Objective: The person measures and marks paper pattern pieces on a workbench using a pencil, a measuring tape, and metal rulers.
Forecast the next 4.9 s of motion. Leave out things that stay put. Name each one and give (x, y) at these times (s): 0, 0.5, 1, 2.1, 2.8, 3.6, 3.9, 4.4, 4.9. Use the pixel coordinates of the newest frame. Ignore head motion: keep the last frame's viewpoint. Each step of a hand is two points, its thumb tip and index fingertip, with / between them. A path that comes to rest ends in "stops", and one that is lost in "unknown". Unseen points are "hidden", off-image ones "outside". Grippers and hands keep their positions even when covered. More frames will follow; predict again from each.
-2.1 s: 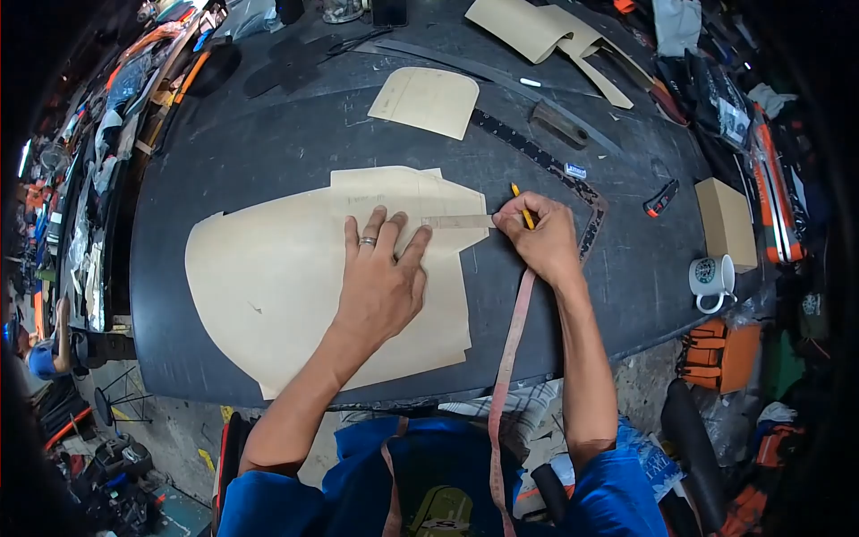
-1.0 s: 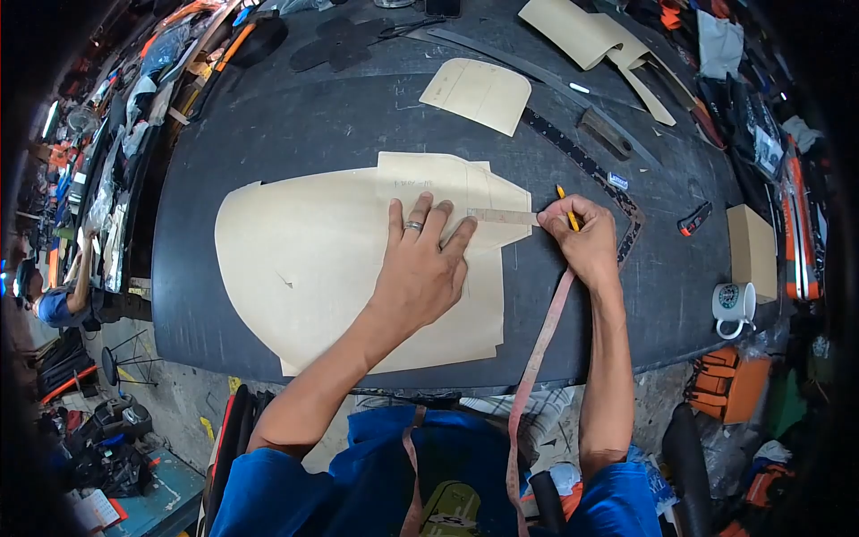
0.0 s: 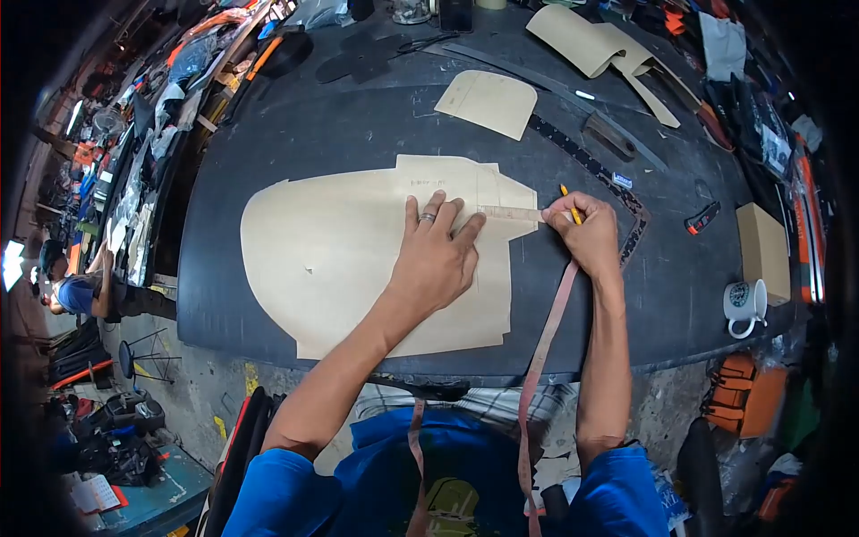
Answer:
large curved paper pattern: (365, 268) (365, 268) (365, 268) (365, 268) (365, 268) (365, 268) (365, 268) (385, 263) (391, 257)
small angular paper pattern: (464, 195) (464, 195) (464, 195) (469, 188) (447, 185) (455, 175) (463, 110) (451, 107) (451, 107)
left hand: (467, 246)/(477, 215) (469, 246)/(475, 215) (468, 245)/(476, 216) (477, 241)/(471, 224) (449, 163)/(437, 123) (433, 217)/(439, 184) (402, 122)/(403, 93) (372, 214)/(369, 185) (385, 198)/(373, 170)

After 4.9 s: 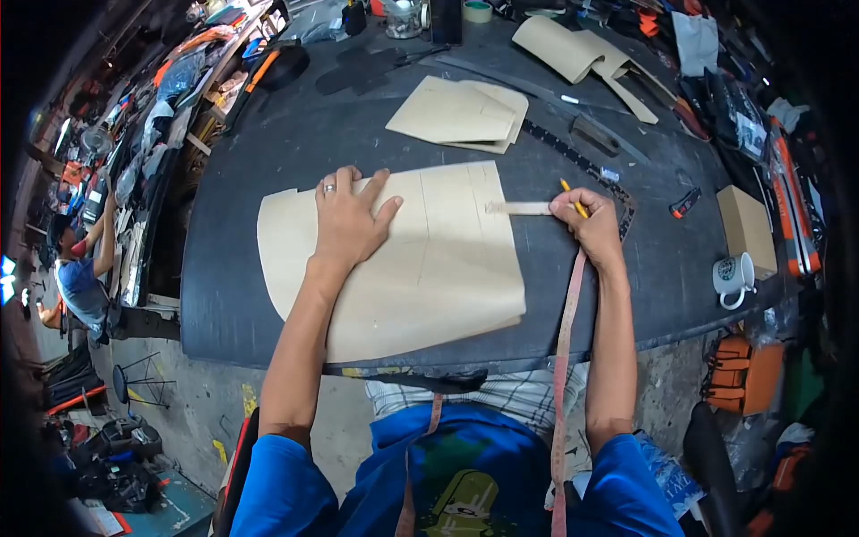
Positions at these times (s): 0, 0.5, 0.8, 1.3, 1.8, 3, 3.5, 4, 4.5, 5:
yellow pencil: (576, 201) (576, 199) (578, 209) (558, 274) (557, 277) (577, 269) (548, 264) (553, 275) stops
pink measuring tape: (569, 309) (568, 323) (561, 333) (531, 381) (535, 377) (538, 375) (553, 385) (560, 391) (567, 396) (567, 398)
large curved paper pattern: (400, 258) (415, 270) (420, 274) (409, 268) stops
left hand: (396, 199)/(382, 173) (400, 212)/(372, 190) (408, 212)/(382, 188) (455, 257)/(456, 229) (525, 350)/(509, 297) (541, 349)/(521, 293) (543, 349)/(522, 292) unknown
right hand: (554, 206)/(555, 207) (554, 203)/(554, 206) (553, 215)/(553, 219) (538, 284)/(538, 285) (537, 288)/(540, 287) (555, 278)/(557, 268) (542, 257)/(527, 258) (546, 276)/(534, 280) stops

